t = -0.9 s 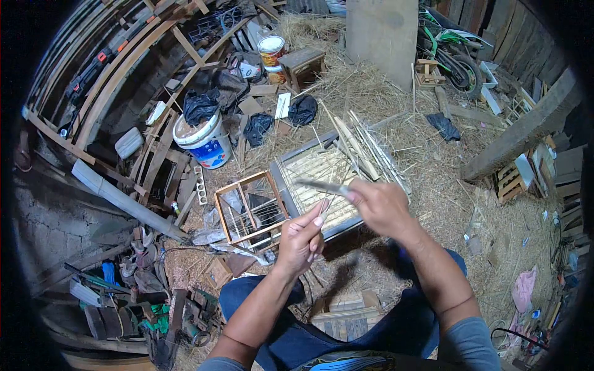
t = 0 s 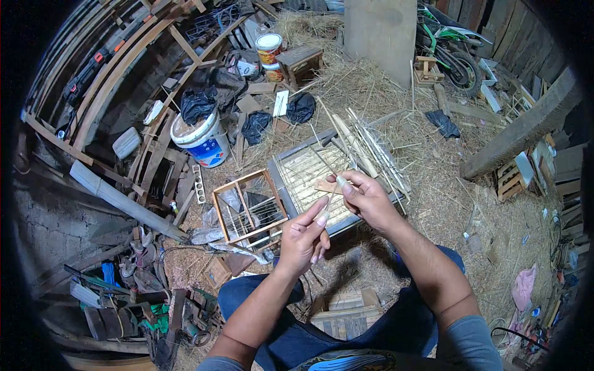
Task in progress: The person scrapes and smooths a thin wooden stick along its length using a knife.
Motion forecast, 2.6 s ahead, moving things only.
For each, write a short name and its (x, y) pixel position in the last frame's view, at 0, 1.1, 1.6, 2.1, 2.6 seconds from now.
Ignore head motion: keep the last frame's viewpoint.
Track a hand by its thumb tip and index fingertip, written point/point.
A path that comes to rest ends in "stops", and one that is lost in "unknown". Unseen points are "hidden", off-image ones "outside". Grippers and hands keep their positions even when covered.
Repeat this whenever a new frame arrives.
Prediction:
metal knife: (334, 173) (317, 194) (317, 201) (312, 178) (320, 187)
thin wooden stick: (329, 201) (312, 210) (311, 212) (320, 206) (316, 206)
left hand: (323, 216)/(329, 201) (303, 219)/(314, 200) (301, 221)/(315, 200) (310, 223)/(318, 202) (309, 223)/(320, 203)
right hand: (342, 185)/(330, 184) (334, 198)/(342, 202) (332, 202)/(339, 200) (330, 190)/(321, 187) (337, 196)/(346, 197)

